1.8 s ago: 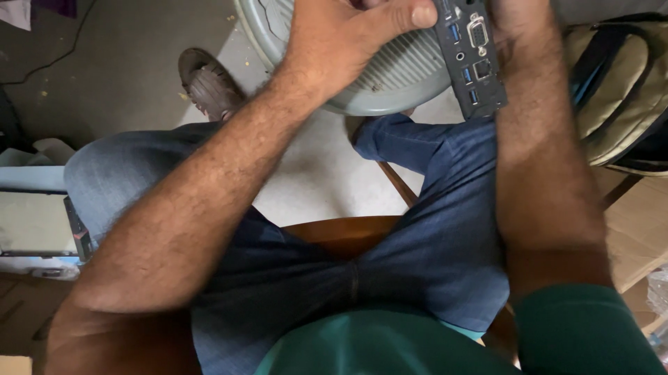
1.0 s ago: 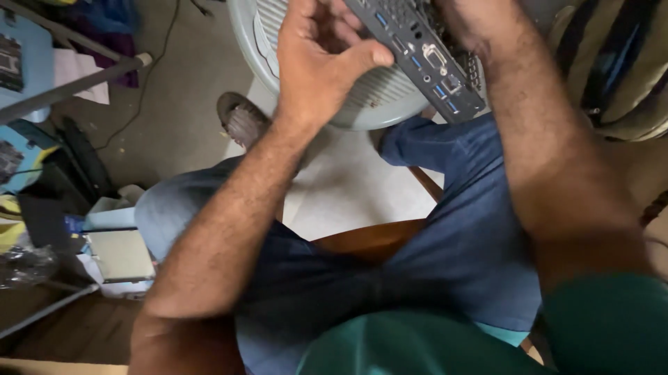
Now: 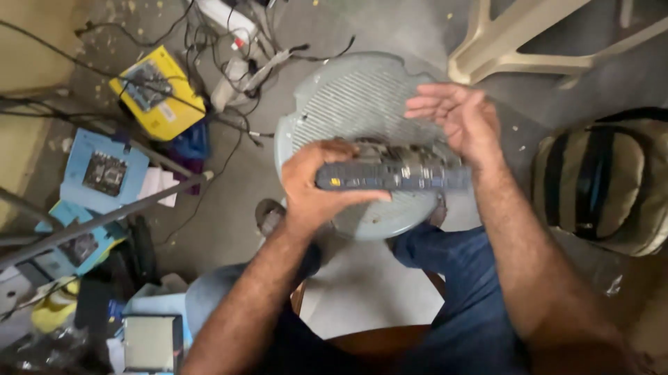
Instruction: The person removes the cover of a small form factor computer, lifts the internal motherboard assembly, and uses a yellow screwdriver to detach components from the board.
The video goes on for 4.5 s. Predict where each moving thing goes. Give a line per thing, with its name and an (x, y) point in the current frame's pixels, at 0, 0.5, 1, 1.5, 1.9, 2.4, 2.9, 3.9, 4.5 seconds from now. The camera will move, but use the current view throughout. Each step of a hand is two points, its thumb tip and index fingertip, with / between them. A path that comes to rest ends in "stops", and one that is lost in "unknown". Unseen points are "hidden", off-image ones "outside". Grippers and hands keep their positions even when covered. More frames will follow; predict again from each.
black mini computer with exposed motherboard: (392, 172) (370, 153) (368, 157) (369, 156) (368, 160) stops
left hand: (384, 198)/(346, 162) (362, 179)/(318, 148) (350, 186)/(310, 148) (348, 186)/(313, 149) (347, 188)/(312, 149) (349, 198)/(313, 159) stops
right hand: (479, 97)/(419, 94) (391, 169)/(415, 104) (384, 172)/(416, 110) (386, 171)/(417, 125) (383, 175)/(417, 138) (384, 180)/(417, 138) (400, 182)/(417, 133) (395, 183)/(423, 124) (389, 181)/(445, 110)

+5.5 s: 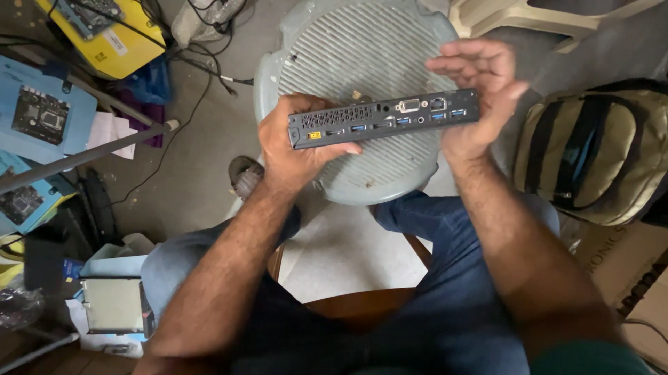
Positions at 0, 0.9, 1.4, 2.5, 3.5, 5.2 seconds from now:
black mini computer with exposed motherboard: (384, 119) (383, 115) (384, 126) (374, 104) (355, 94) (349, 96)
left hand: (360, 150)/(319, 109) (359, 147)/(317, 109) (364, 159)/(321, 116) (367, 148)/(307, 76) (310, 81)/(305, 65) (275, 74)/(268, 78)
right hand: (527, 89)/(459, 55) (496, 78)/(403, 79) (494, 75)/(410, 50) (441, 104)/(444, 22) (415, 69)/(417, 66) unknown

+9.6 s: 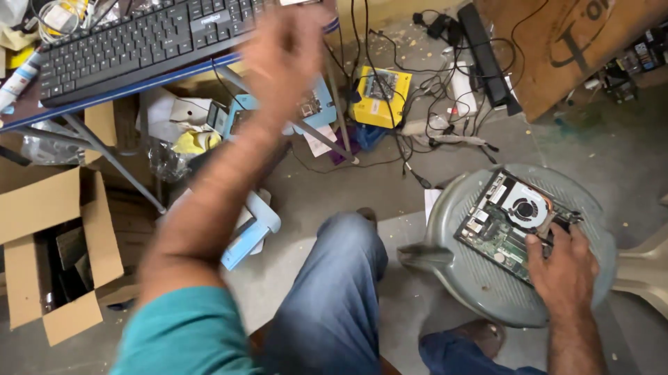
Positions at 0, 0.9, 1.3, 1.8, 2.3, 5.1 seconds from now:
yellow screwdriver: hidden hidden hidden (385, 46) (539, 170) (573, 239)
left hand: (312, 24)/(305, 25) (170, 86)/(166, 90) (155, 59)/(152, 63) (374, 71)/(379, 76) (531, 194)/(531, 190) (535, 207)/(536, 198)
right hand: (530, 239)/(554, 228) (531, 236)/(551, 233) (526, 232)/(544, 228) (527, 230)/(568, 217) (532, 239)/(579, 219) (654, 262)/(658, 274)

